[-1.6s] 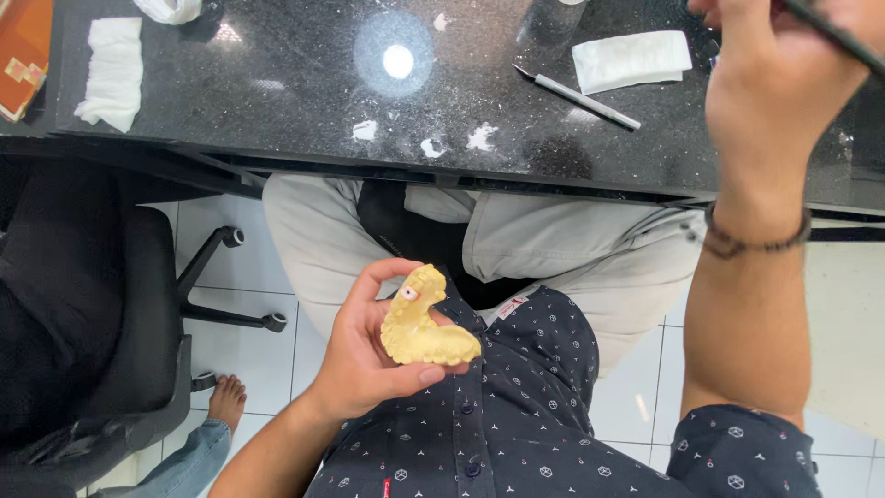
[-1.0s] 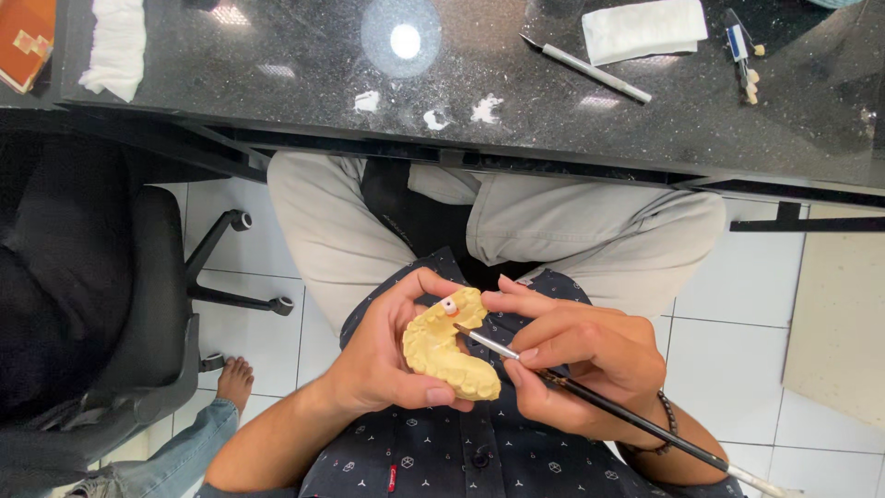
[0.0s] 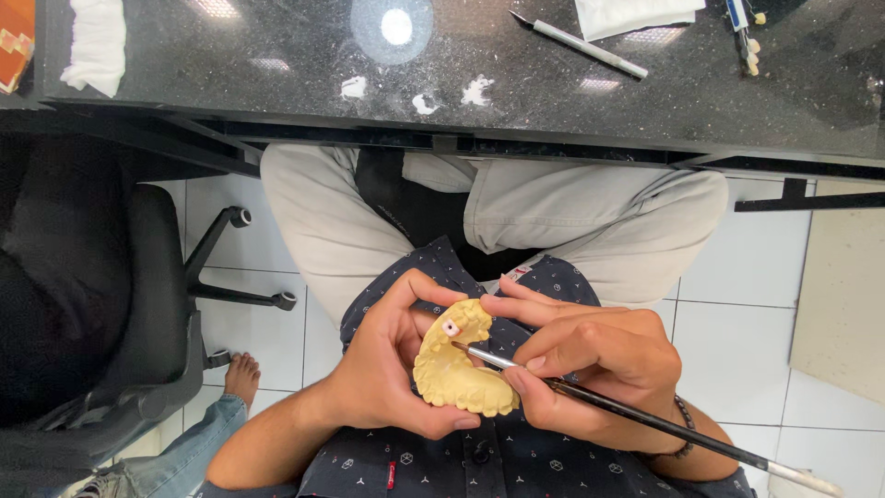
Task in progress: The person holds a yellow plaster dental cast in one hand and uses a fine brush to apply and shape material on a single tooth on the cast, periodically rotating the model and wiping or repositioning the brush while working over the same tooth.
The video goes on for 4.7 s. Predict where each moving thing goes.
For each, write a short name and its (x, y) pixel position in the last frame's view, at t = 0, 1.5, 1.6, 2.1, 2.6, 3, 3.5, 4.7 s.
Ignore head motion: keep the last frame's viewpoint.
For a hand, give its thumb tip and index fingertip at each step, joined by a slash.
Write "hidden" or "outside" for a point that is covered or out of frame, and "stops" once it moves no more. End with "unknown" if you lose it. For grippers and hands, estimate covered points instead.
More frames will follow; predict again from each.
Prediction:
yellow plaster dental cast: (455, 364) (452, 352) (451, 351) (444, 332) (454, 350) (454, 350) (455, 350) (443, 326)
fine black-handled brush: (639, 416) (766, 190) (766, 76) (765, 169) (643, 419) (630, 419) (631, 420) (615, 368)
left hand: (465, 420)/(461, 305) (476, 401)/(441, 297) (475, 399)/(439, 296) (471, 377)/(428, 279) (479, 400)/(445, 297) (481, 395)/(444, 295) (482, 398)/(446, 298) (463, 372)/(444, 278)
right hand: (513, 369)/(545, 366) (673, 138)/(704, 138) (691, 32)/(702, 30) (692, 143)/(695, 135) (516, 374)/(542, 374) (503, 364)/(535, 366) (506, 358)/(536, 365) (544, 335)/(534, 306)

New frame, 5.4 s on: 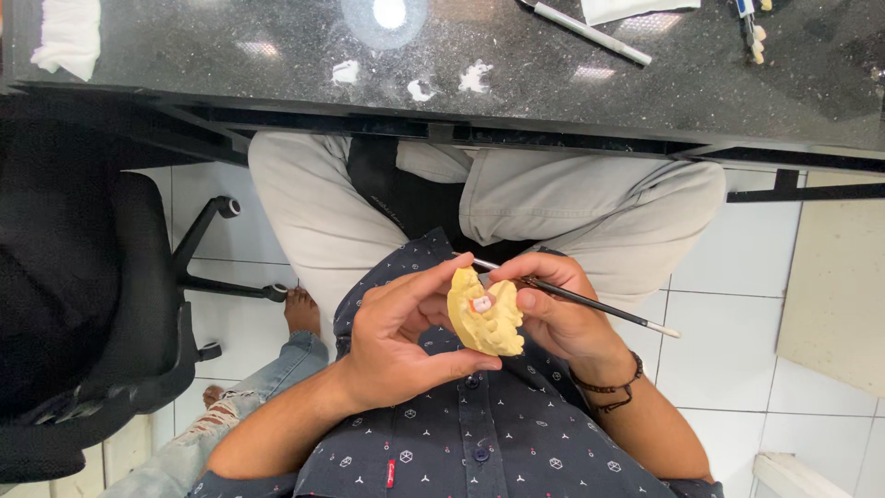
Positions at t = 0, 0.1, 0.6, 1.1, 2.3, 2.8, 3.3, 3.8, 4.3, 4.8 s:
yellow plaster dental cast: (484, 314) (483, 316) (408, 253) (395, 238) (422, 286) stops
fine black-handled brush: (570, 295) (563, 293) hidden hidden (588, 389) (563, 402) (570, 398) (575, 397) stops
left hand: (487, 365)/(469, 256) (487, 362)/(466, 259) (386, 270)/(413, 210) (353, 249)/(398, 210) (453, 298)/(384, 290) (447, 303)/(395, 297) stops

